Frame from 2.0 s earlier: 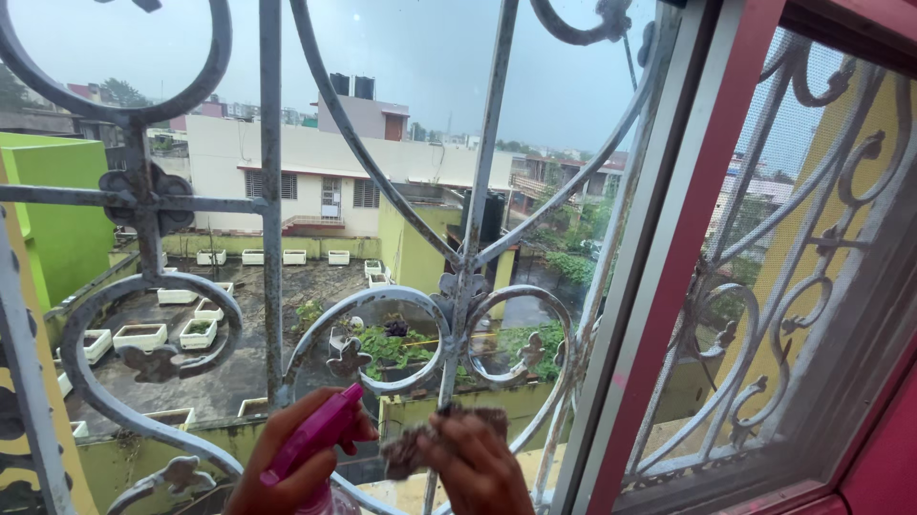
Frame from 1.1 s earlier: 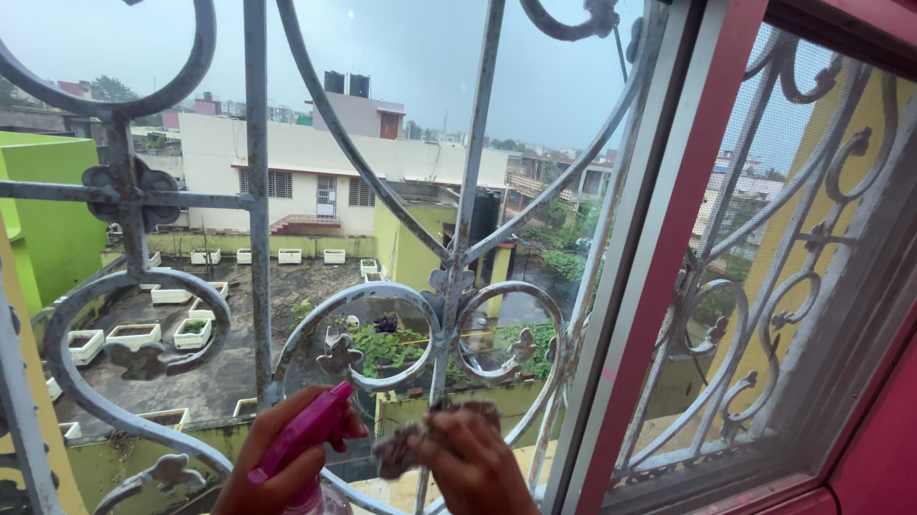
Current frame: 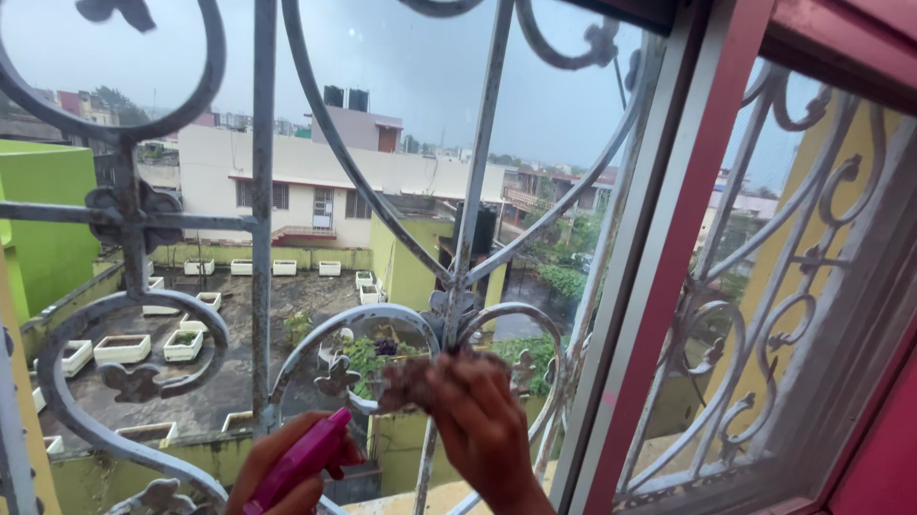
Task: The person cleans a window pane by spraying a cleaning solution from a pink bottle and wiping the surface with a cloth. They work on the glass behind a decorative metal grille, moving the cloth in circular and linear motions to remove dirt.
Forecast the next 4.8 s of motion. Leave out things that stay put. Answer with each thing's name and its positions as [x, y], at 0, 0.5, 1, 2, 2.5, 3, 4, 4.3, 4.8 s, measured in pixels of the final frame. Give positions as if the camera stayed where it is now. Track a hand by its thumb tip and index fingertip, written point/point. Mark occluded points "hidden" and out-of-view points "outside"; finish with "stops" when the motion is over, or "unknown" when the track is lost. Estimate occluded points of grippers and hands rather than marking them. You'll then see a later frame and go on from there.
spray bottle with pink trigger: [291, 482] [290, 484] outside outside outside outside outside outside outside
brown-grey cleaning cloth: [437, 379] [432, 428] [439, 407] [434, 457] [439, 397] [436, 426] [430, 512] [440, 468] [433, 476]
left hand: [313, 481]/[315, 413] [318, 487]/[322, 416] [317, 484]/[323, 414] [319, 485]/[354, 420] outside/[339, 449] outside/[363, 476] outside/[360, 510] outside/[343, 496] outside/[353, 494]
right hand: [430, 401]/[432, 376] [428, 454]/[423, 431] [425, 428]/[429, 403] [427, 484]/[420, 459] [430, 424]/[428, 401] [427, 449]/[424, 430] outside [433, 496]/[427, 473] [425, 507]/[415, 482]

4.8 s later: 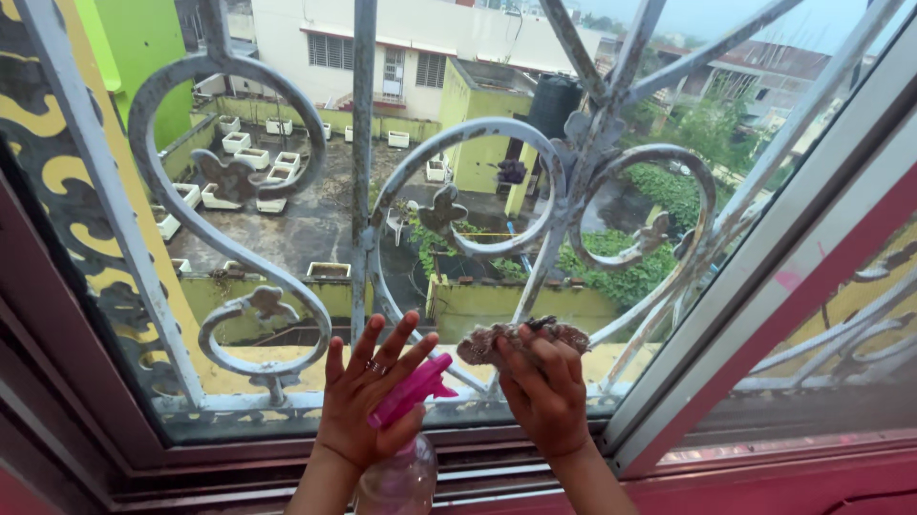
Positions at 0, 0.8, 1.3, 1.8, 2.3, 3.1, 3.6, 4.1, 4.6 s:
brown-grey cleaning cloth: [520, 339] [533, 308] [513, 395] [533, 318] [518, 389] [533, 342] [517, 388] [529, 318] [510, 398]
right hand: [508, 366]/[502, 341] [518, 329]/[516, 304] [504, 412]/[489, 391] [516, 338]/[517, 312] [503, 403]/[494, 385] [517, 363]/[516, 337] [508, 405]/[494, 387] [516, 341]/[512, 310] [503, 413]/[486, 394]

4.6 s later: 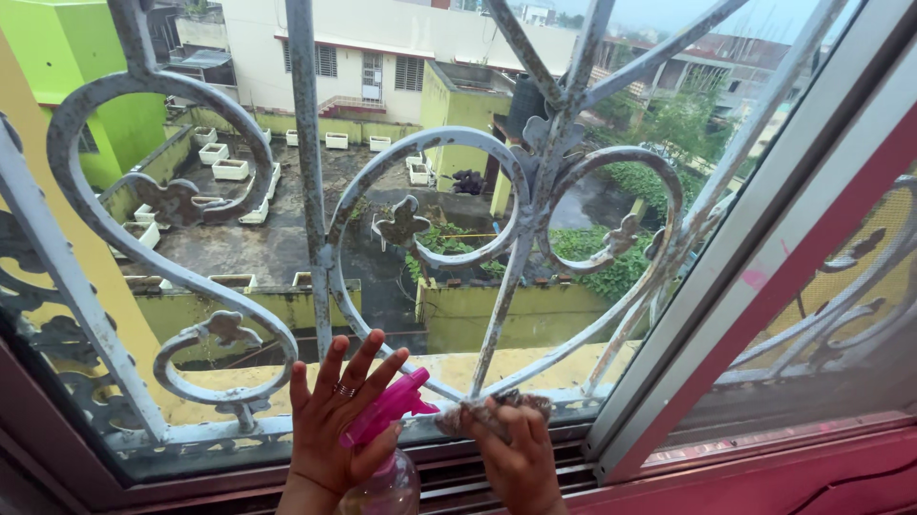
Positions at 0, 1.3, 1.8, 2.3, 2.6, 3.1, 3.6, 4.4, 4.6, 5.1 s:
spray bottle with pink trigger: [383, 465] [383, 469] [383, 464] [383, 469] [383, 468] [386, 460] [388, 460] [374, 439] stops
brown-grey cleaning cloth: [491, 413] [487, 432] [496, 377] [489, 432] [506, 373] [495, 411] [508, 401] [489, 435] [491, 435] [500, 332]
right hand: [485, 430]/[467, 411] [479, 457]/[459, 439] [486, 400]/[467, 376] [483, 460]/[461, 438] [499, 396]/[488, 368] [482, 430]/[465, 413] [491, 412]/[476, 396] [457, 449]/[458, 443] [462, 457]/[459, 442] [482, 353]/[471, 338]

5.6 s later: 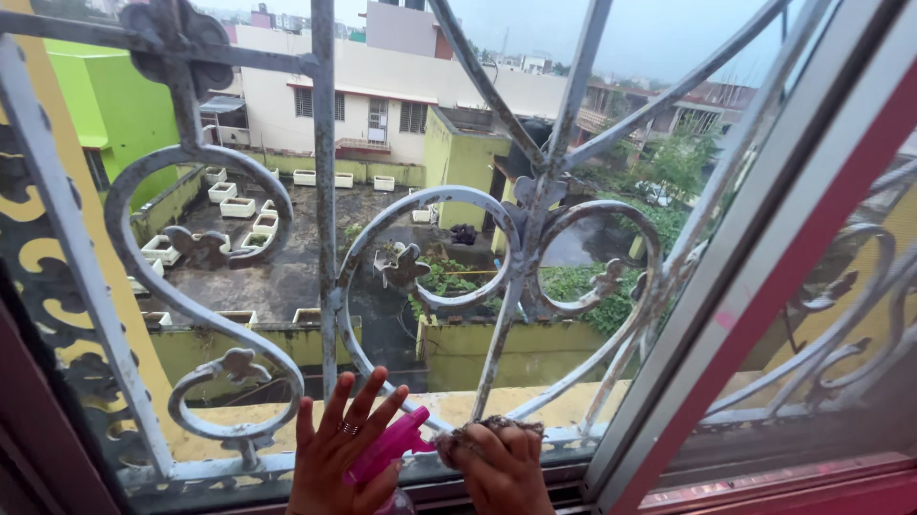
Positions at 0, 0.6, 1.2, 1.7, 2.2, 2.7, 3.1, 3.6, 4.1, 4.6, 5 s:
spray bottle with pink trigger: [385, 494] [410, 512] outside [394, 499] [356, 483] [349, 495] [348, 502] [356, 487] [351, 500] stops
brown-grey cleaning cloth: [487, 438] [474, 456] [476, 456] [484, 446] [498, 315] [479, 398] [497, 380] [496, 348] [481, 404] [490, 374] [483, 403]
left hand: [397, 456]/[401, 392] [428, 445]/[430, 394] [438, 463]/[437, 400] [418, 442]/[432, 365] [364, 455]/[397, 397] [369, 454]/[394, 395] stops
right hand: [465, 462]/[455, 450] [486, 481]/[470, 458] [488, 482]/[468, 456] [494, 478]/[474, 451] [480, 341]/[466, 323] [466, 424]/[451, 412] [486, 399]/[465, 388] [476, 370]/[461, 351] [473, 426]/[450, 412] [475, 397]/[457, 376] [470, 421]/[452, 406]

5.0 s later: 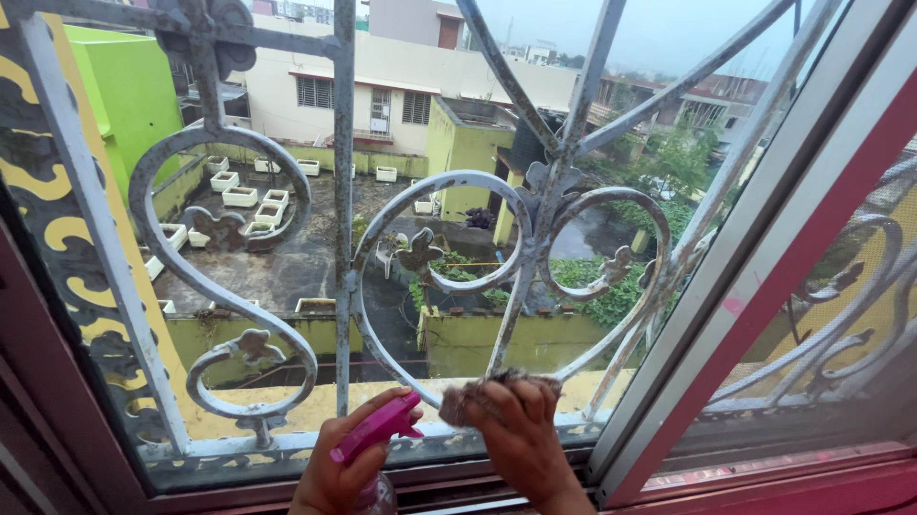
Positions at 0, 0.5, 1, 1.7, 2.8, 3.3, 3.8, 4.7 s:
spray bottle with pink trigger: [368, 486] [367, 487] [370, 486] [368, 485] [371, 471] [369, 479] [365, 445] [445, 256]
brown-grey cleaning cloth: [494, 398] [486, 391] [497, 367] [484, 425] [478, 410] [490, 339] [486, 397] [627, 7]
left hand: [379, 447]/[403, 387] [376, 447]/[401, 387] [376, 451]/[400, 390] [373, 453]/[397, 391] [372, 451]/[395, 394] [373, 453]/[390, 394] [376, 452]/[395, 397] [482, 115]/[481, 81]
right hand: [482, 416]/[464, 401] [472, 415]/[457, 396] [481, 392]/[467, 366] [464, 447]/[449, 436] [464, 424]/[460, 408] [482, 364]/[472, 336] [465, 412]/[459, 402] [635, 40]/outside

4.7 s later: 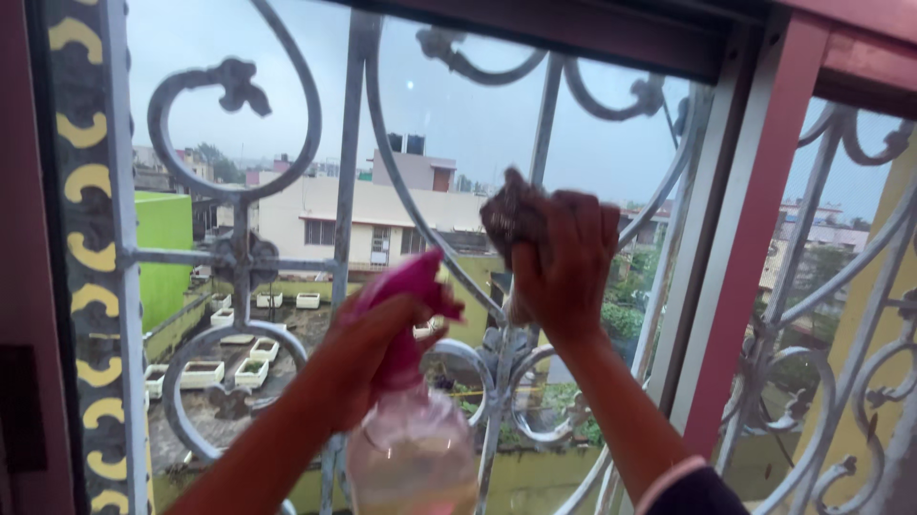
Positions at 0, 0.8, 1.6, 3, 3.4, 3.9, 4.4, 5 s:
spray bottle with pink trigger: [404, 408] [468, 297] [474, 275] [465, 241] [475, 227] [431, 219] [412, 221] [414, 226]
brown-grey cleaning cloth: [521, 223] [550, 206] [553, 207] [529, 207] [532, 209] [518, 204] [546, 176] [552, 142]
left hand: [424, 304]/[430, 269] [546, 208]/[537, 185] [549, 206]/[549, 184] [521, 160]/[519, 135] [541, 157]/[538, 133] [484, 130]/[490, 113] [437, 129]/[457, 99] [441, 141]/[472, 107]
right hand: [532, 241]/[535, 208] [542, 214]/[554, 195] [533, 221]/[553, 198] [530, 221]/[541, 196] [529, 221]/[542, 196] [528, 223]/[541, 193] [557, 198]/[555, 159] [558, 168]/[554, 129]

